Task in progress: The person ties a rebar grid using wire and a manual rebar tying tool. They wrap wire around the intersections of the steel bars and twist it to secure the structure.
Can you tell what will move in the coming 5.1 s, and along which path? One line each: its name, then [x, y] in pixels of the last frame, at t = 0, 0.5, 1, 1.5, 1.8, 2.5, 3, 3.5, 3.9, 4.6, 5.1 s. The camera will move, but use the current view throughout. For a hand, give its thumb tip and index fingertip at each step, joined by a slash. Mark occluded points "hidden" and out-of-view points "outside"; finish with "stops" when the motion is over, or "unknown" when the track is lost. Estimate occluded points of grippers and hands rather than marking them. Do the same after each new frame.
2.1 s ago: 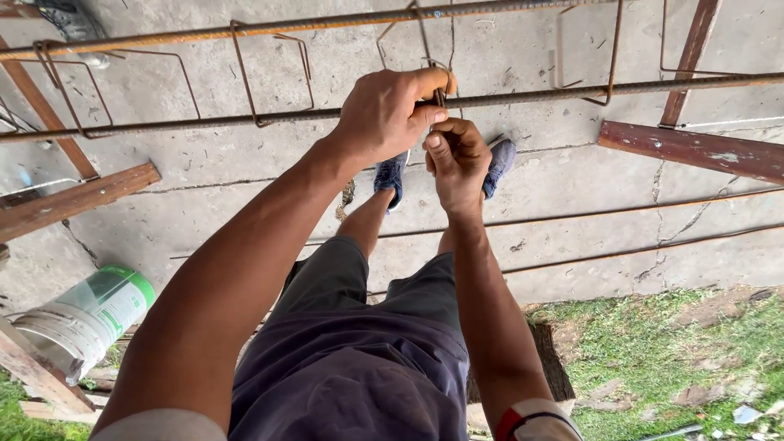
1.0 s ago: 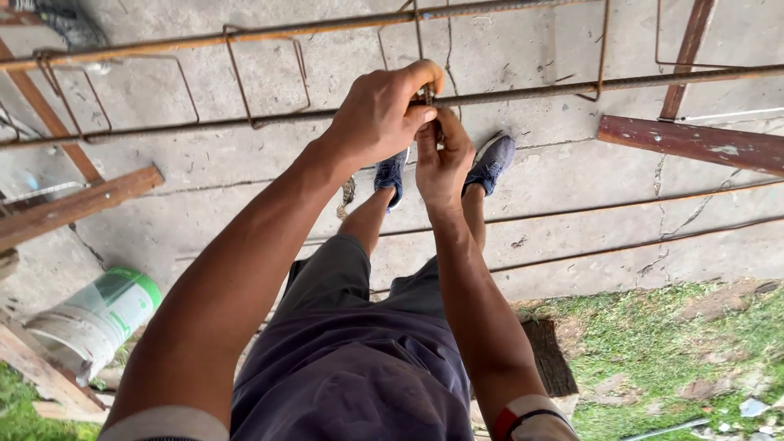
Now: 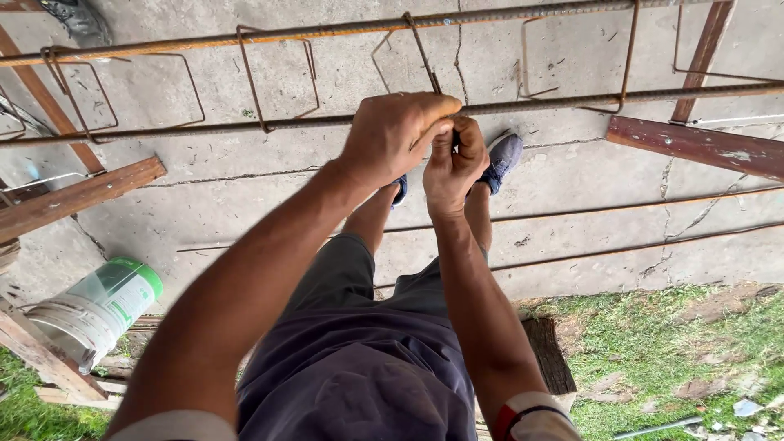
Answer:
rectangular steel stirrup: [410, 61] [422, 60] [419, 61] [425, 58] [424, 54] [427, 53] [425, 58] [421, 47] [428, 52] [433, 50] [443, 56]
left hand: [446, 119]/[456, 112] [431, 105]/[433, 110] [439, 149]/[410, 135] [429, 149]/[429, 110] [425, 118]/[422, 67] [420, 104]/[422, 70] [438, 115]/[420, 105] [438, 103]/[429, 90] [426, 146]/[446, 132] [440, 120]/[425, 108] [445, 128]/[456, 96]

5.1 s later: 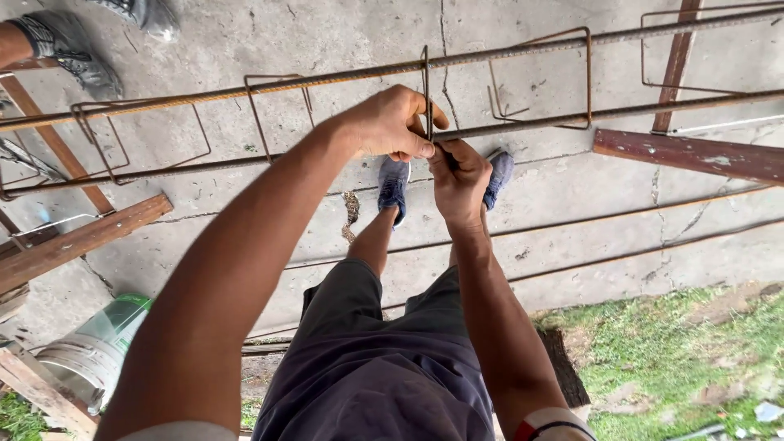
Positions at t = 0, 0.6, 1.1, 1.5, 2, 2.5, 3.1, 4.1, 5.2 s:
long steel tying pincers: hidden hidden outside outside outside [610, 288] [458, 263] [456, 221] [471, 218]
thin tie wire: [431, 142] [442, 160] [393, 177] [390, 180] [404, 179] [420, 178] [438, 159] [429, 160] [439, 157]
rectangular steel stirrup: [426, 92] [427, 99] [417, 88] [411, 80] [418, 87] [426, 95] [425, 88] [416, 83] [421, 90]
left hand: [433, 155]/[441, 126] [440, 151]/[430, 139] [424, 145]/[418, 147] [402, 152]/[406, 140] [424, 137]/[402, 149] [434, 155]/[434, 144] [437, 144]/[435, 142] [435, 138]/[418, 139] [430, 137]/[429, 136]
right hand: [429, 145]/[433, 153] [449, 173]/[447, 171] [402, 221]/[416, 177] outside outside [573, 307]/[555, 290] [455, 288]/[455, 256] [459, 256]/[471, 260] [484, 252]/[480, 256]

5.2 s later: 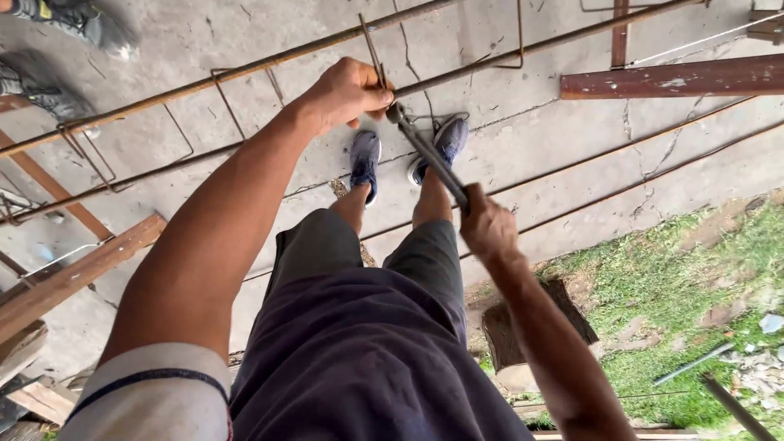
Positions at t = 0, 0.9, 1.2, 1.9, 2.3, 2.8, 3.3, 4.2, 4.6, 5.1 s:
long steel tying pincers: [441, 169] [419, 178] [422, 196] [417, 176] [421, 206] [407, 202] [496, 232] [711, 260] outside outside
thin tie wire: [404, 119] [396, 129] [397, 130] [398, 121] [430, 131] [399, 139] [470, 177] [709, 151] [577, 159] [738, 89]
left hand: [388, 98]/[388, 98] [388, 89]/[387, 89] [392, 98]/[391, 98] [392, 90]/[390, 88] [395, 92]/[394, 95] [399, 96]/[393, 98] [392, 111]/[380, 68] [687, 175]/[669, 193] [572, 167]/[562, 185] [735, 104]/[710, 114]
right hand: [461, 200]/[460, 206] [427, 229]/[429, 234] [434, 264]/[429, 242] [423, 226]/[445, 198] [433, 290]/[416, 248] [400, 261]/[403, 233] [479, 298]/[499, 284] [717, 354]/[753, 299] outside outside

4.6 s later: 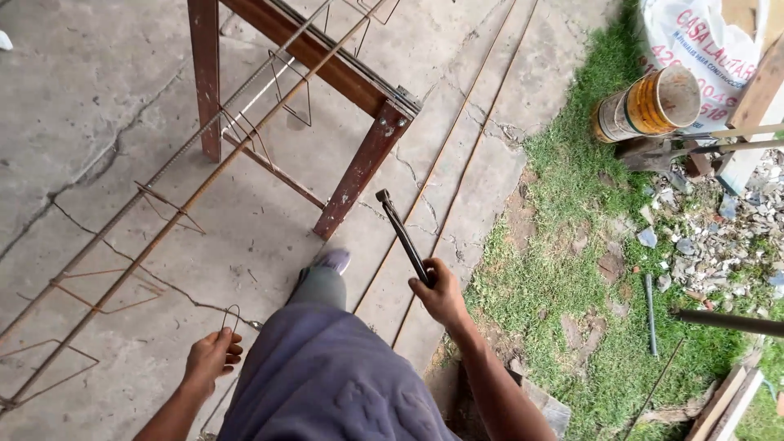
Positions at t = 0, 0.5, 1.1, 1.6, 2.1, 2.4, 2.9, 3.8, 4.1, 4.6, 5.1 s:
long steel tying pincers: [408, 247] [409, 121] [368, 94] [384, 90] stops
thin tie wire: [232, 318] [315, 204] [369, 103] outside [420, 3] outside outside outside outside outside outside
left hand: [228, 327]/[241, 339] [313, 214]/[318, 223] [386, 73]/[392, 79] [430, 14]/[413, 10] outside outside outside [384, 13]/[355, 3] [376, 24]/[357, 30] [373, 32]/[361, 35] [372, 34]/[362, 33]
right hand: [411, 281]/[419, 266] [422, 121]/[418, 106] [392, 56]/[377, 47] outside/[426, 14] outside outside outside outside [419, 1]/[415, 14] outside [348, 2]/outside

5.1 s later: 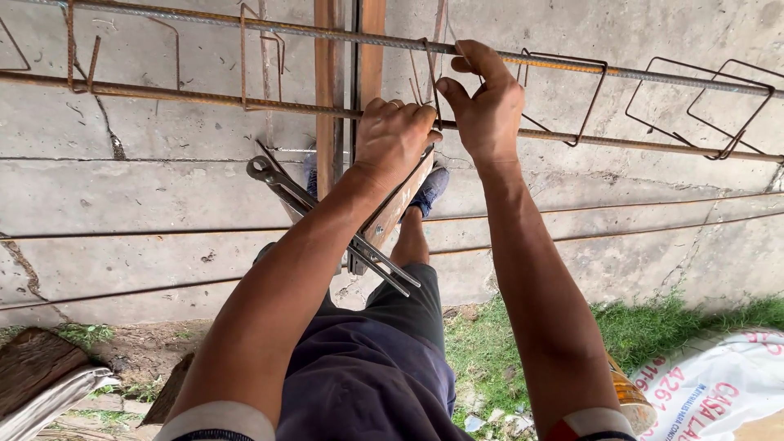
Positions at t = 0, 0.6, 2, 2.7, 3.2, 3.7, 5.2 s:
thin tie wire: [453, 43] [469, 59] [483, 44] [443, 94] [438, 115] [435, 112] [425, 136]
left hand: [436, 135]/[420, 126] [433, 127]/[425, 124] [427, 134]/[422, 121] [426, 136]/[432, 101] [424, 139]/[435, 97] [420, 144]/[433, 96] [413, 144]/[409, 128]
right hand: [443, 83]/[458, 46] [431, 74]/[455, 33] [451, 47]/[459, 27] [466, 200]/[469, 180] [428, 136]/[421, 135] [423, 138]/[422, 134] [424, 138]/[419, 142]

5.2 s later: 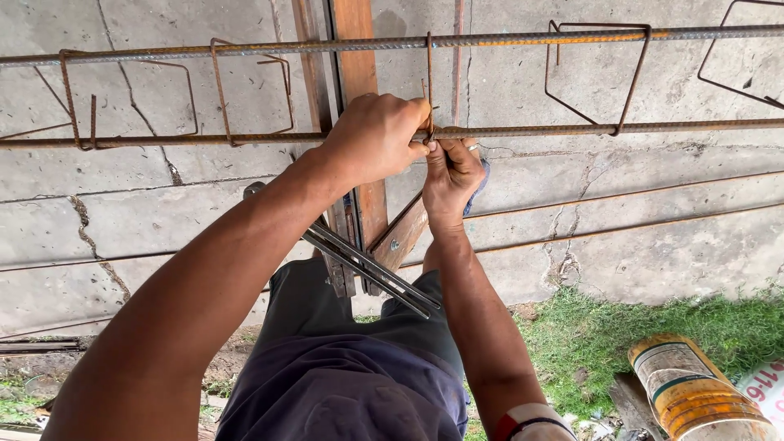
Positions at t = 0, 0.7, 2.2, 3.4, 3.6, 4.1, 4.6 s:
thin tie wire: [431, 138] [429, 140] [431, 137] [431, 140] [432, 141] [437, 213] [461, 180]
left hand: [417, 149]/[409, 133] [425, 140]/[437, 113] [438, 131]/[433, 123] [444, 146]/[433, 139] [445, 142]/[425, 145] [453, 148]/[417, 156] [445, 149]/[431, 156]
right hand: [432, 139]/[427, 145] [433, 141]/[430, 147] [433, 139]/[428, 146] [433, 142]/[434, 151] [433, 143]/[434, 152] [435, 161]/[440, 162] [455, 194]/[457, 180]

